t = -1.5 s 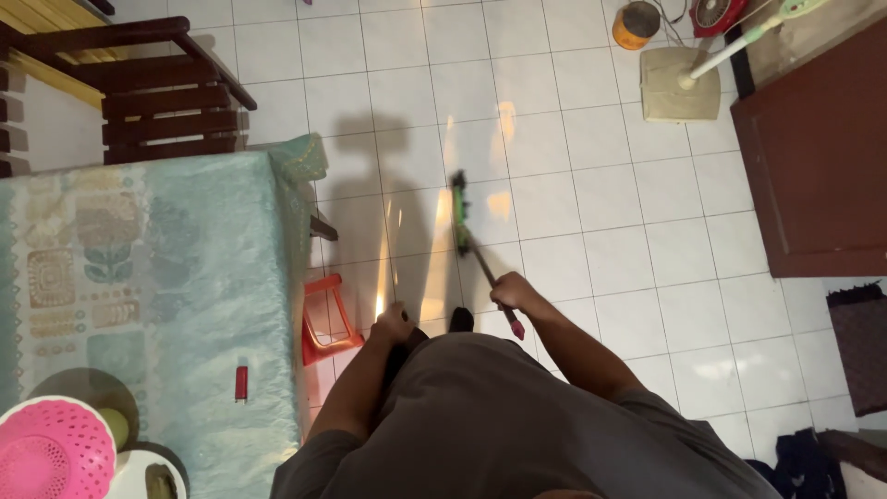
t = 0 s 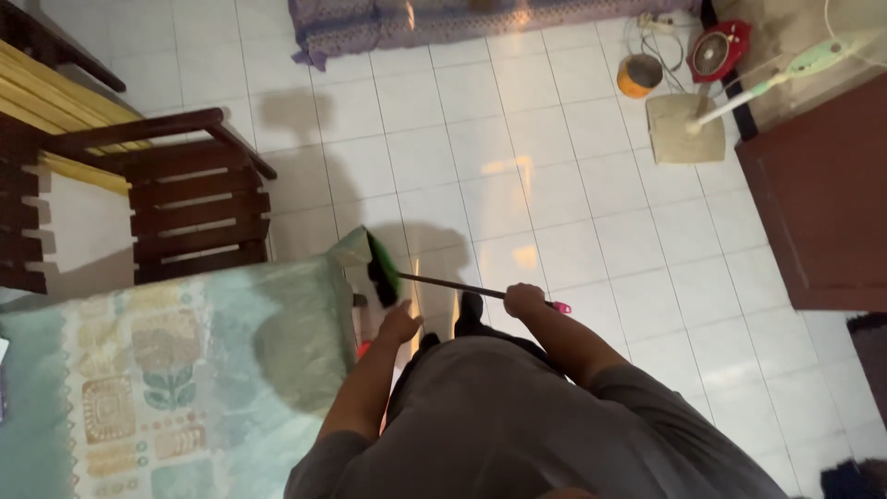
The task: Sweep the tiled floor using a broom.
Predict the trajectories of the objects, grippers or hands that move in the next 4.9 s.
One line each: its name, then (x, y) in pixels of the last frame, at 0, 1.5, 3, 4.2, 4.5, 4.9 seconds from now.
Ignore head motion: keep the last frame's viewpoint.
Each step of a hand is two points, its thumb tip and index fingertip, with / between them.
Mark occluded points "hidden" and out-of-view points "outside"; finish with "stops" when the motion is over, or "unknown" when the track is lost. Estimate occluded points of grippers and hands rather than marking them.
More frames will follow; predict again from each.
green broom with black bristles: (449, 284) (474, 197) (490, 98) (409, 37) (459, 20) outside
left hand: (424, 318)/(409, 297) (410, 215)/(392, 200) (393, 106)/(376, 99) (363, 46)/(350, 40) (360, 29)/(351, 21) (351, 7)/outside
right hand: (512, 300)/(516, 304) (531, 201)/(533, 205) (545, 100)/(548, 104) (461, 39)/(464, 45) (502, 21)/(507, 30) outside/(507, 3)

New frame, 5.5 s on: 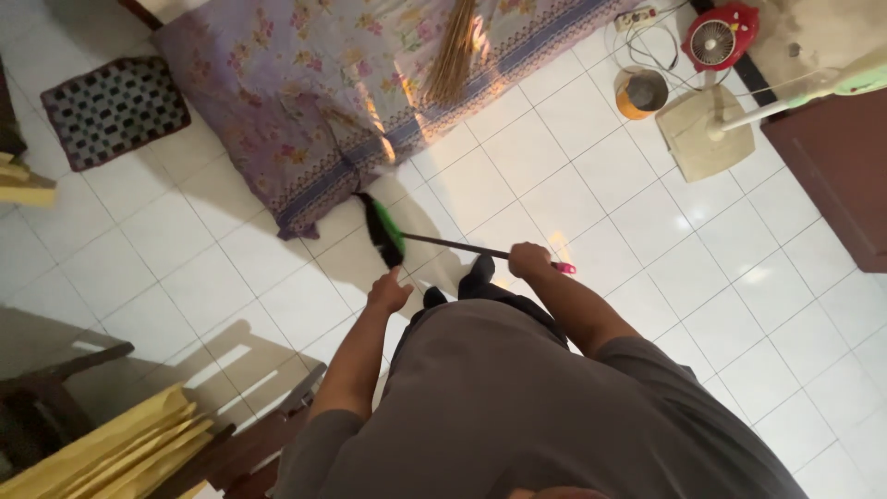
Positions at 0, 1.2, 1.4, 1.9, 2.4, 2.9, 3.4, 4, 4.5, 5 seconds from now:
green broom with black bristles: (452, 244) (541, 178) (569, 197) (612, 177) (546, 139) (636, 244) (672, 206) (631, 179) (727, 191) (648, 102)
left hand: (413, 286)/(397, 264) (493, 179)/(488, 157) (492, 156)/(488, 133) (500, 126)/(501, 108) (493, 121)/(498, 107) (520, 138)/(523, 123) (556, 171)/(556, 153) (575, 139)/(575, 121) (597, 105)/(599, 92) (614, 92)/(615, 78)
right hand: (517, 261)/(518, 262) (578, 229)/(578, 233) (598, 244)/(596, 248) (619, 227)/(617, 235) (552, 200)/(553, 205) (640, 292)/(636, 300) (680, 268)/(673, 268) (649, 231)/(646, 236) (726, 233)/(720, 241) (669, 159)/(664, 166)

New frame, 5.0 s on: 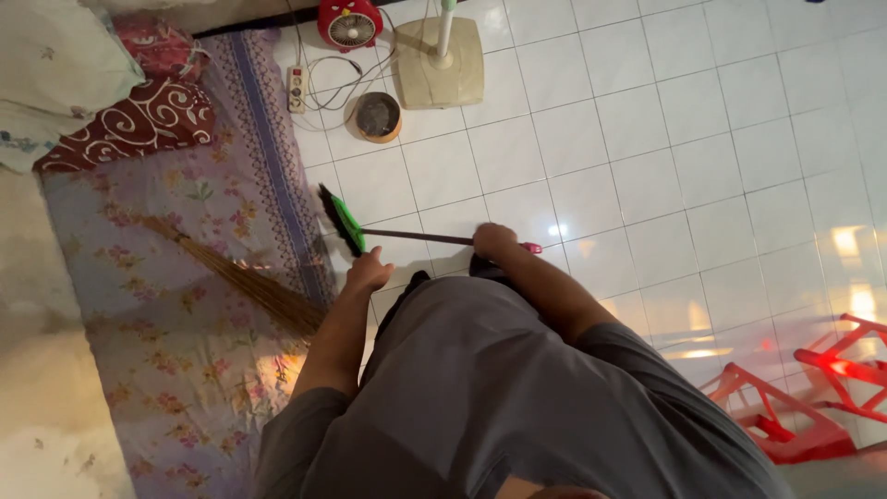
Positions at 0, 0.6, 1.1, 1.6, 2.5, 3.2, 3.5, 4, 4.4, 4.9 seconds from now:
green broom with black bristles: (416, 236) (532, 147) (524, 134) (502, 149) (608, 112) (632, 118) (636, 90) (525, 194) (573, 183) (697, 100)
left hand: (393, 265)/(376, 245) (437, 223)/(415, 208) (458, 218)/(434, 205) (469, 199)/(447, 185) (464, 207)/(441, 194) (478, 206)/(455, 193) (473, 210)/(452, 197) (477, 229)/(461, 213) (483, 226)/(463, 213) (570, 178)/(550, 164)
right hand: (481, 244)/(485, 244) (599, 156)/(599, 159) (585, 147)/(586, 149) (569, 153)/(570, 159) (682, 130)/(678, 131) (684, 137)/(686, 141) (688, 126)/(687, 122) (596, 204)/(592, 203) (643, 189)/(644, 193) (747, 119)/(748, 124)

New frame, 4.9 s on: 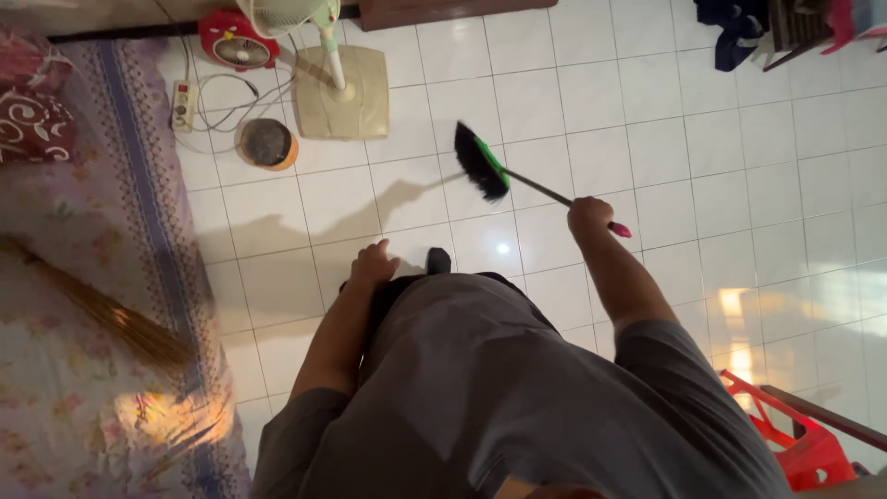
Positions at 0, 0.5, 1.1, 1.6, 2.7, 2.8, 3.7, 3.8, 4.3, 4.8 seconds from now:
green broom with black bristles: (536, 187) (452, 213) (520, 185) (483, 165) (530, 85) (509, 91) (623, 53) (594, 51) (514, 37) outside
left hand: (399, 260)/(386, 240) (409, 261)/(393, 244) (387, 250)/(371, 231) (400, 215)/(383, 190) (488, 167)/(464, 150) (490, 167)/(466, 148) (479, 141)/(459, 124) (475, 140)/(455, 123) (488, 106)/(464, 93) (534, 62)/(508, 51)
right hand: (579, 214)/(581, 217) (522, 229)/(520, 228) (574, 208)/(578, 210) (546, 180)/(551, 182) (596, 99)/(597, 104) (573, 107)/(573, 110) (676, 85)/(674, 91) (660, 85)/(656, 87) (578, 52)/(582, 59) (691, 0)/(693, 5)

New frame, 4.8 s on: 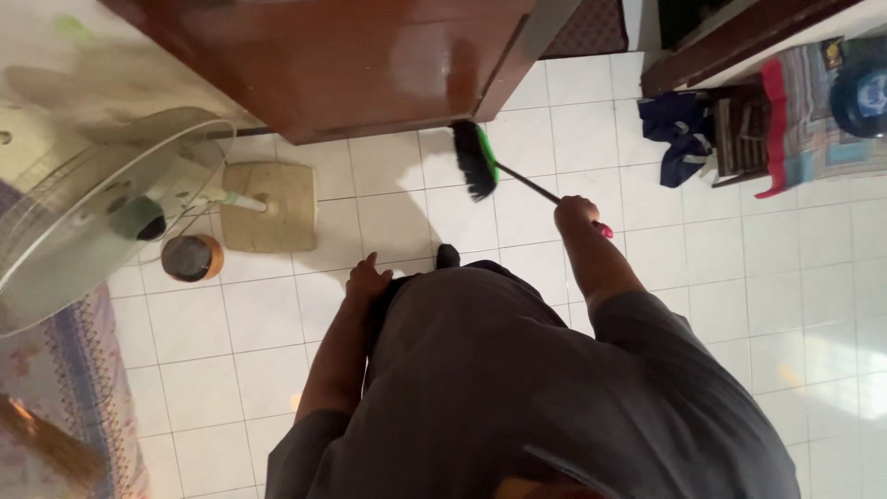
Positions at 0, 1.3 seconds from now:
green broom with black bristles: (525, 182) (538, 199)
left hand: (392, 273)/(373, 252) (418, 197)/(416, 171)
right hand: (564, 212)/(569, 213) (541, 260)/(541, 265)

